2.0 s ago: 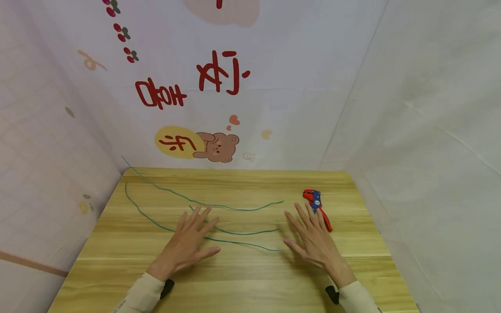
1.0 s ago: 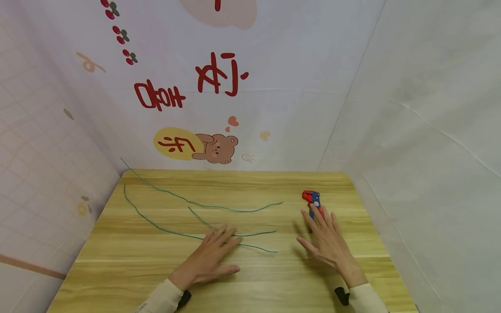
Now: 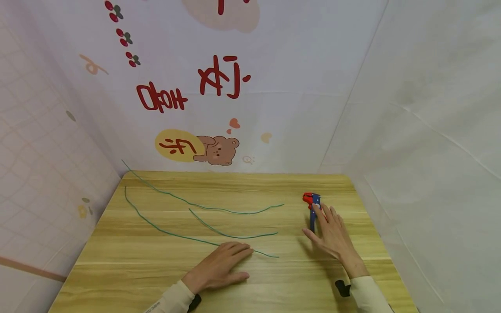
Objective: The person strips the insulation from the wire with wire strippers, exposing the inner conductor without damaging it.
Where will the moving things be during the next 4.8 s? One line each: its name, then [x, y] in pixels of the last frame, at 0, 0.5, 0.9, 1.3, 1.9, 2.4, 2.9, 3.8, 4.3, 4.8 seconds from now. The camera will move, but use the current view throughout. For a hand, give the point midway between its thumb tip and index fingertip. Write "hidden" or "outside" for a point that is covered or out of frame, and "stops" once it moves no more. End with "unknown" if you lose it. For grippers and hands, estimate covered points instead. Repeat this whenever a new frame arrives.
left hand: [250, 265] [247, 262] [246, 262] [246, 264] [246, 264] [246, 264] [247, 264] [247, 263] [248, 258] [250, 243]

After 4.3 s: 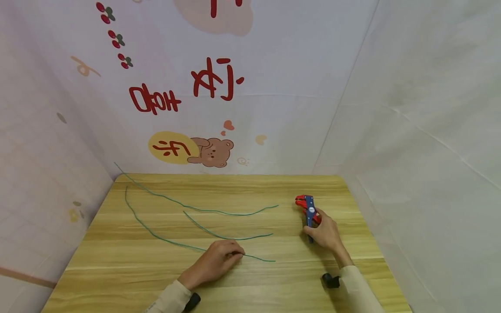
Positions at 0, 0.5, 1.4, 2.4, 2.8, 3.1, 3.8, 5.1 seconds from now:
red and blue wire stripper: [311, 212] [310, 210] [305, 209] [301, 214] [298, 217] [297, 218] [297, 224] [290, 224]
long green wire: [182, 245] [180, 240] [173, 234] [170, 230] [169, 231] [167, 231] [164, 226] [165, 207]
left hand: [243, 259] [245, 245] [241, 227] [240, 222] [240, 221] [240, 219] [239, 216] [240, 215]
right hand: [311, 220] [308, 215] [300, 217] [289, 231] [287, 232] [288, 230] [291, 236] [283, 236]

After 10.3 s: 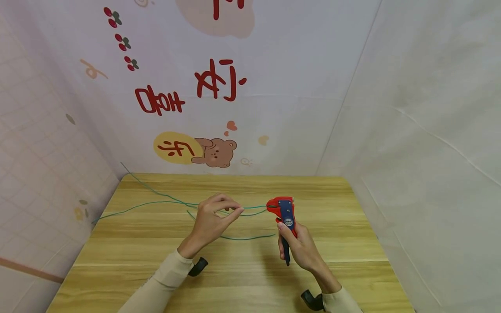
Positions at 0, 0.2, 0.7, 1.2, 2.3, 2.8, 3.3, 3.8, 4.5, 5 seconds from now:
red and blue wire stripper: [288, 221] [288, 221] [289, 219] [290, 218] [291, 217] [311, 213] [312, 213] [319, 213] [324, 210] [327, 210]
long green wire: [168, 202] [167, 202] [167, 202] [168, 202] [168, 201] [161, 198] [165, 197] [169, 200] [176, 212] [178, 227]
left hand: [241, 212] [241, 212] [242, 212] [241, 211] [239, 209] [226, 205] [232, 208] [242, 215] [256, 230] [260, 241]
right hand: [277, 231] [277, 231] [281, 232] [280, 230] [282, 229] [301, 223] [303, 223] [309, 222] [314, 219] [317, 219]

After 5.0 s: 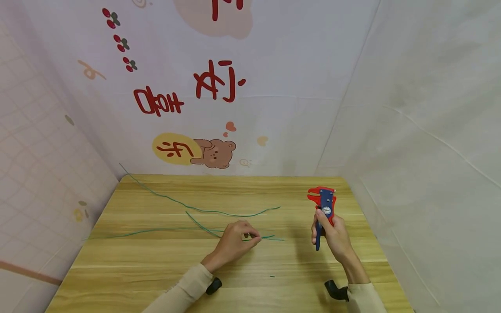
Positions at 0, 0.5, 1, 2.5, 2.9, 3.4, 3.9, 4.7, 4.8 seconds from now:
long green wire: [177, 229] [177, 238] [180, 240] stops
left hand: [260, 242] [264, 249] [267, 252] [256, 238] [255, 239] stops

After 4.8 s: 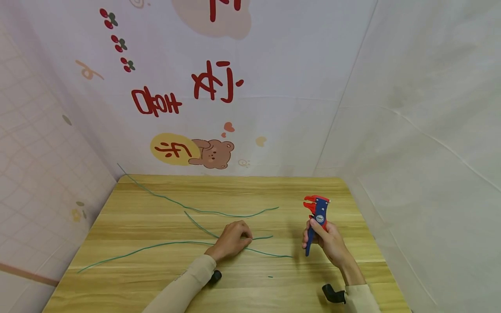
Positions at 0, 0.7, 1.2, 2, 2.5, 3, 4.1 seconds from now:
red and blue wire stripper: [319, 218] [317, 219] [315, 219] [306, 219] [300, 218] [294, 217] [282, 216]
short green wire: [218, 237] [218, 232] [215, 224] [219, 210] [216, 205] stops
left hand: [251, 242] [251, 232] [247, 221] [236, 209] [233, 204] [233, 203] [237, 204]
right hand: [310, 228] [308, 229] [306, 229] [298, 230] [290, 229] [284, 228] [271, 228]

